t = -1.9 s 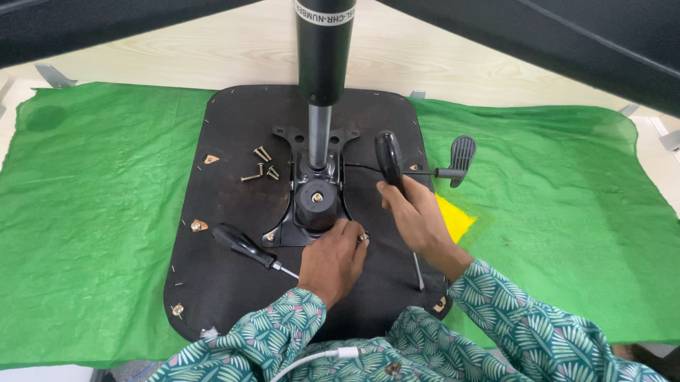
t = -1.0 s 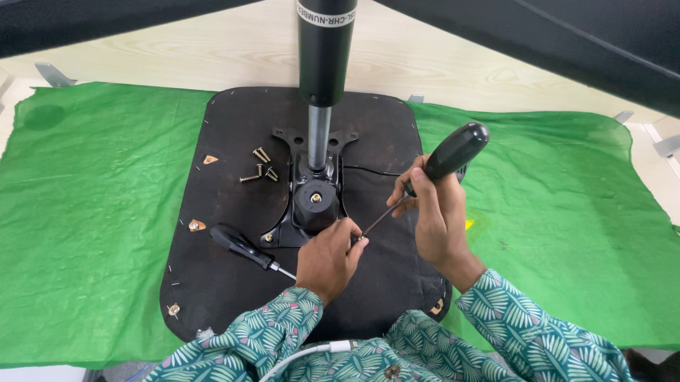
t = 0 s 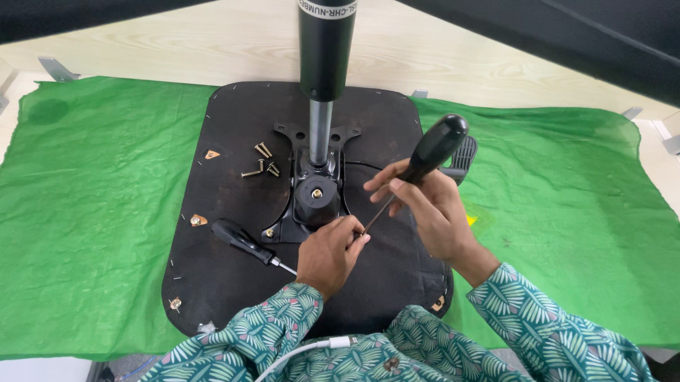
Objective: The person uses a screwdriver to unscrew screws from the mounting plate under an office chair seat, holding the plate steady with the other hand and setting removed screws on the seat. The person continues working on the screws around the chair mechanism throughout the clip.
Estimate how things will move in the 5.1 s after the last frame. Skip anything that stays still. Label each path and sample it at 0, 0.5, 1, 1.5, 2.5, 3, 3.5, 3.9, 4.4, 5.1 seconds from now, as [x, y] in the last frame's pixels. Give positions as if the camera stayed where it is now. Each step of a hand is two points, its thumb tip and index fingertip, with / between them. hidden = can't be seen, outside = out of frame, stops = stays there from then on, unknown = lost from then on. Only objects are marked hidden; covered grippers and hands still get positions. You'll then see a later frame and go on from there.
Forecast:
long black-handled screwdriver: [418, 167] [406, 171] [408, 170] [392, 187] [363, 216] stops
shorter black-handled screwdriver: [259, 251] [259, 251] [259, 251] [259, 251] [256, 255] [247, 254] [308, 218] [386, 186] [400, 180] [392, 190]
left hand: [368, 239]/[357, 237] [366, 239]/[356, 239] [366, 239]/[358, 237] [354, 250]/[356, 236] [248, 226]/[232, 218] [237, 236]/[202, 224] [268, 225]/[251, 208] [335, 256]/[336, 240] [360, 244]/[355, 228] [362, 240]/[356, 237]
right hand: [397, 180]/[382, 177] [368, 188]/[381, 183] [376, 184]/[388, 174] [378, 192]/[389, 192] [312, 248]/[316, 242] [250, 281]/[260, 255] [296, 236]/[298, 228] [375, 195]/[366, 187] [387, 185]/[384, 178] [383, 200]/[379, 177]

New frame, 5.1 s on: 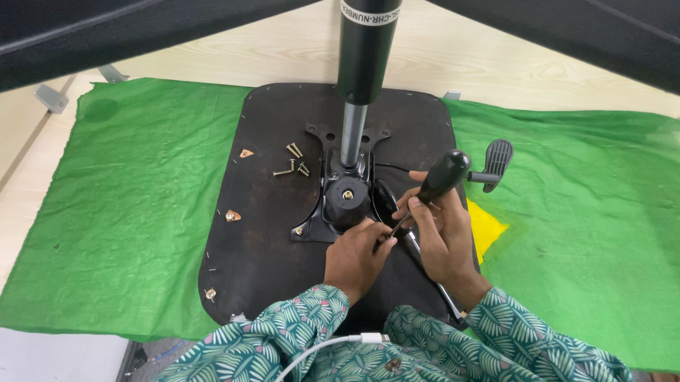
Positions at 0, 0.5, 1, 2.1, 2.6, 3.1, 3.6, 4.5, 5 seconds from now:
shorter black-handled screwdriver: [427, 193] [433, 193] [420, 197] [407, 221] [410, 227] [410, 226] [411, 226] [432, 187] [437, 198]
right hand: [418, 203]/[414, 179] [425, 202]/[418, 180] [399, 204]/[411, 192] [397, 232]/[409, 233] [389, 235]/[411, 240] [389, 236]/[412, 241] [391, 236]/[414, 242] [414, 177]/[411, 186] [421, 193]/[415, 199]

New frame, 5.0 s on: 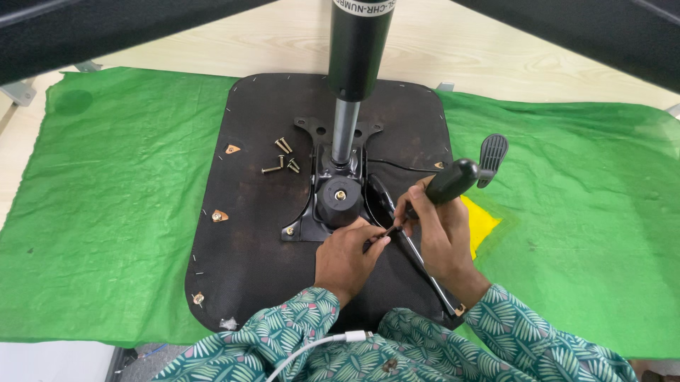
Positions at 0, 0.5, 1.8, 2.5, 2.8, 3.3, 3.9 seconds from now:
shorter black-handled screwdriver: [431, 195] [415, 194] [406, 222] [434, 178] [422, 180] [418, 189] [429, 196]
right hand: [416, 191]/[409, 197] [398, 203]/[391, 193] [392, 230]/[406, 234] [414, 176]/[410, 183] [401, 182]/[403, 186] [396, 194]/[402, 195] [406, 197]/[412, 187]

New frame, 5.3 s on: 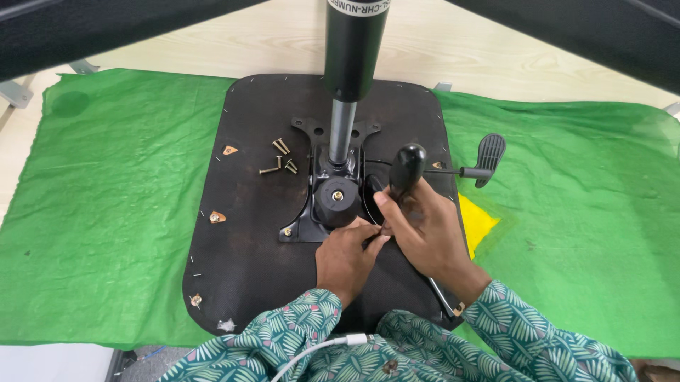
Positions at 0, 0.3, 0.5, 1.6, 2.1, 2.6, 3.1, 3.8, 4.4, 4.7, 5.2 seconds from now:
shorter black-handled screwdriver: [398, 189] [400, 191] [401, 196] [401, 219] [404, 221] [403, 220] [402, 219] [415, 185] [407, 197] [404, 200] [403, 205]
left hand: [387, 236]/[379, 232] [386, 240]/[378, 237] [387, 239]/[380, 234] [381, 243]/[377, 231] [383, 247]/[376, 237] [382, 249]/[377, 238] [381, 244]/[378, 234] stops
right hand: [384, 204]/[388, 195] [379, 205]/[392, 188] [376, 207]/[392, 188] [382, 230]/[395, 225] [389, 233]/[395, 225] [390, 230]/[399, 228] [389, 230]/[401, 228] [399, 185]/[403, 182] [387, 202]/[393, 196] [391, 210]/[389, 196] [381, 210]/[394, 201]

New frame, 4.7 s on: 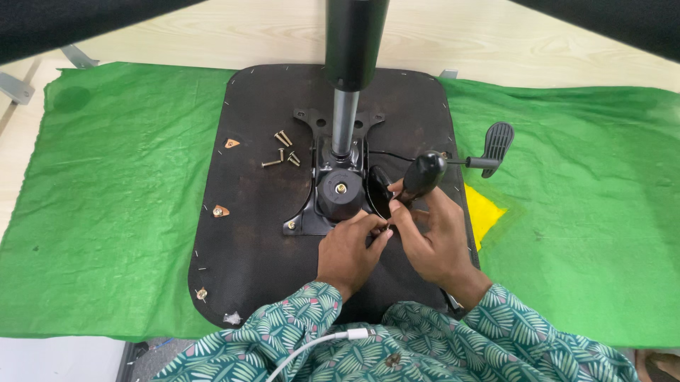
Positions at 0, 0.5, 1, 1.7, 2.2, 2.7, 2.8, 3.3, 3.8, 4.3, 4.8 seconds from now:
shorter black-handled screwdriver: [409, 192] [408, 197] [407, 189] [404, 193] [433, 190] [406, 219] [407, 218] [410, 217] [414, 218] [434, 173] [427, 182]
right hand: [396, 202]/[393, 188] [385, 202]/[398, 193] [397, 200]/[397, 183] [392, 204]/[394, 185] [414, 192]/[415, 179] [390, 227]/[399, 223] [392, 227]/[399, 222] [395, 225]/[407, 224] [396, 228]/[400, 223] [420, 176]/[414, 178] [413, 186]/[406, 183]

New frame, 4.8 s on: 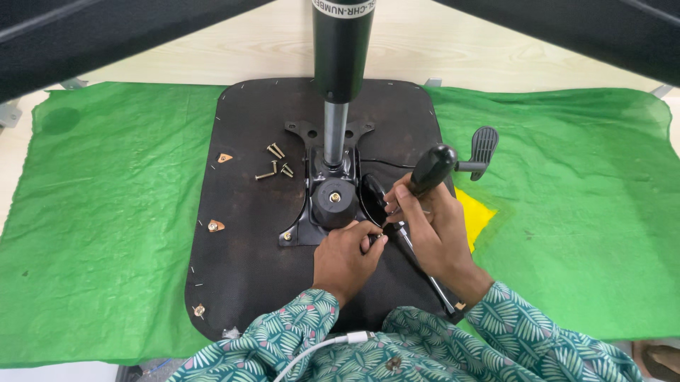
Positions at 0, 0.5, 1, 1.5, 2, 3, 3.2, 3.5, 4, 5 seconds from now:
shorter black-handled screwdriver: [416, 187] [416, 193] [409, 202] [413, 207] [419, 200] [408, 196] [415, 199] [428, 195] [419, 196] [405, 199]
right hand: [404, 191]/[397, 188] [401, 199]/[398, 196] [394, 206]/[389, 204] [400, 212]/[392, 209] [405, 203]/[403, 200] [396, 202]/[393, 199] [402, 205]/[398, 200] [415, 201]/[412, 194] [406, 199]/[405, 193] [380, 203]/[387, 201]

